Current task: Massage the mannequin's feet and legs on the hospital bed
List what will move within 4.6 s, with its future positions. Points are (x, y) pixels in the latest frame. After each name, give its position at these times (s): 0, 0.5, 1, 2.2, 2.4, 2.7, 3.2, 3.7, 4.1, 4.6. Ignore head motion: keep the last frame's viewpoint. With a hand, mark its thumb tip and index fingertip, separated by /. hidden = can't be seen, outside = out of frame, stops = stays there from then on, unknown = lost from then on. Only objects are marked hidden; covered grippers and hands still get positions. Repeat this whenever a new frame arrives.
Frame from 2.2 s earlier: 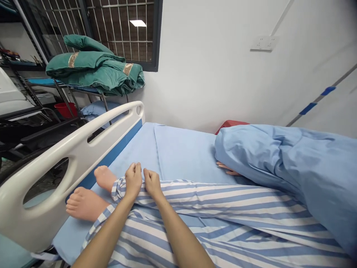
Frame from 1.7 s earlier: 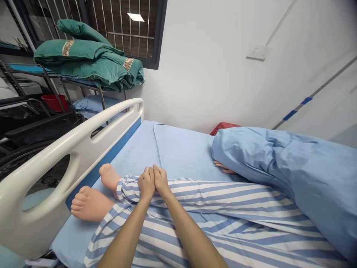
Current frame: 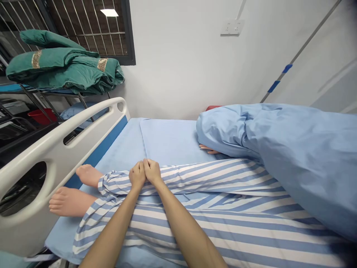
left hand: (141, 163)/(144, 168) (148, 159)/(149, 167) (151, 163)/(153, 169) (158, 161)/(160, 169) (158, 161)/(160, 168) (161, 162)/(160, 170) (170, 155)/(171, 163) (173, 161)/(171, 168) stops
right hand: (144, 158)/(145, 168) (151, 155)/(153, 164) (154, 155)/(156, 165) (163, 155)/(163, 164) (161, 155)/(162, 164) (169, 156)/(170, 166) (173, 155)/(170, 163) (193, 152)/(190, 162) stops

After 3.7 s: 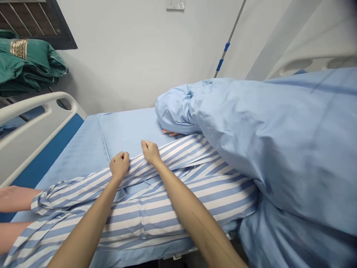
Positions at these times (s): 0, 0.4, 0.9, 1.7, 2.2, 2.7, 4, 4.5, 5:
left hand: (127, 154)/(126, 161) (128, 154)/(128, 161) (127, 154)/(128, 161) (152, 142)/(153, 150) (161, 140)/(162, 148) (172, 134)/(175, 142) (186, 129)/(188, 137) (112, 154)/(107, 164) (77, 176)/(73, 186)
right hand: (143, 141)/(144, 150) (143, 141)/(143, 150) (143, 141)/(144, 150) (154, 138)/(158, 146) (163, 136)/(168, 142) (176, 127)/(178, 134) (190, 125)/(191, 131) (188, 126)/(190, 133) (186, 128)/(188, 135)

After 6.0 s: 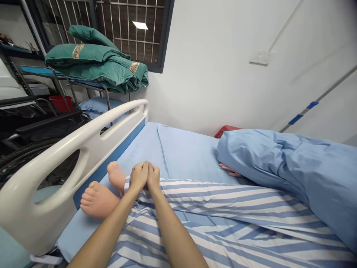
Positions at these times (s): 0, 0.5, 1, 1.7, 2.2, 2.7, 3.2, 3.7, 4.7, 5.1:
left hand: (148, 161)/(150, 170) (148, 165)/(149, 172) (150, 158)/(150, 167) (157, 168)/(158, 174) (166, 167)/(167, 176) (167, 167)/(169, 176) (173, 169)/(175, 176) (183, 165)/(183, 174) (200, 169)/(202, 177) (201, 172)/(202, 178)
right hand: (150, 162)/(147, 171) (152, 161)/(151, 169) (156, 165)/(156, 176) (163, 166)/(161, 176) (171, 164)/(169, 173) (172, 168)/(170, 178) (180, 165)/(178, 174) (189, 169)/(185, 178) (206, 169)/(203, 177) (206, 166)/(206, 175)

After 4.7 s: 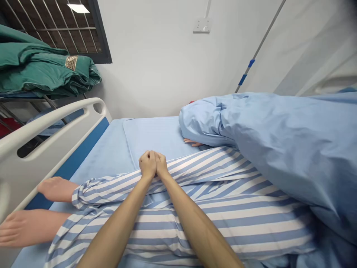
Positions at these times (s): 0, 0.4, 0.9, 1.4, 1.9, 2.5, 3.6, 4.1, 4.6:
left hand: (150, 154)/(153, 162) (153, 156)/(157, 162) (161, 149)/(163, 158) (166, 153)/(168, 159) (175, 148)/(178, 156) (181, 147)/(184, 155) (195, 139)/(201, 147) (201, 143)/(204, 151) (212, 141)/(213, 148)
right hand: (154, 153)/(154, 161) (155, 150)/(156, 158) (164, 147)/(163, 155) (166, 149)/(168, 156) (180, 143)/(180, 152) (188, 146)/(192, 154) (202, 139)/(199, 147) (206, 138)/(201, 145) (219, 134)/(214, 142)

